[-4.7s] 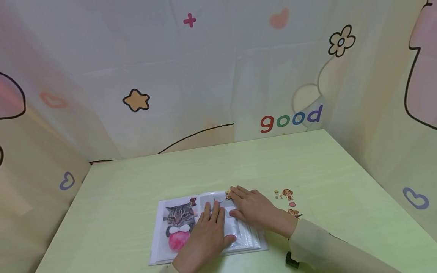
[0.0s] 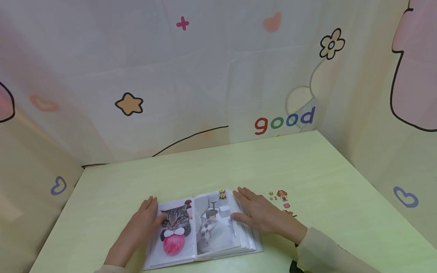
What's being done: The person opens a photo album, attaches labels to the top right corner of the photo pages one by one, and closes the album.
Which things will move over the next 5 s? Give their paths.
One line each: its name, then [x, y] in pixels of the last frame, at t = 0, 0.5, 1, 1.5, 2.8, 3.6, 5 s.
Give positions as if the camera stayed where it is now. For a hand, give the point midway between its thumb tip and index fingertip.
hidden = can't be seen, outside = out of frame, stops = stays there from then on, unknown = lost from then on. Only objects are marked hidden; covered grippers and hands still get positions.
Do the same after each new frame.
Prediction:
white photo album: [200, 228] [200, 228] [200, 228] [200, 228] [199, 228] [200, 226] [216, 223]
left hand: [167, 201] [168, 203] [168, 203] [168, 204] [164, 199] [162, 193] [192, 182]

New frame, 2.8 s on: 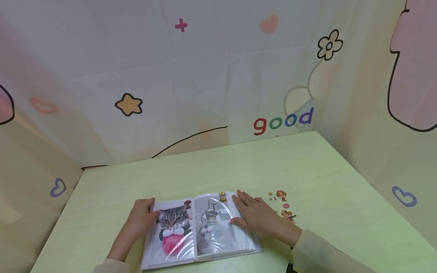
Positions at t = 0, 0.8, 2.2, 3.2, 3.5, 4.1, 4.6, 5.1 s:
white photo album: [199, 229] [199, 227] [216, 224] [223, 223] stops
left hand: [163, 200] [162, 194] [192, 183] [223, 189] [223, 197] [229, 215] [232, 222] [233, 222]

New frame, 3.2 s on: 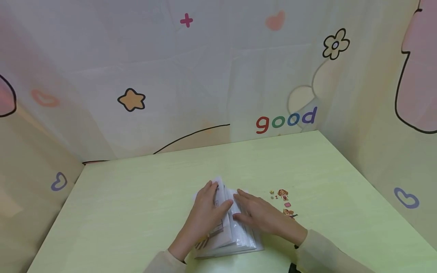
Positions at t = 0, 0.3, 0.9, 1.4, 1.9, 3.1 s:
left hand: [226, 187] [225, 195] [231, 213] [234, 220] [235, 220] [233, 216]

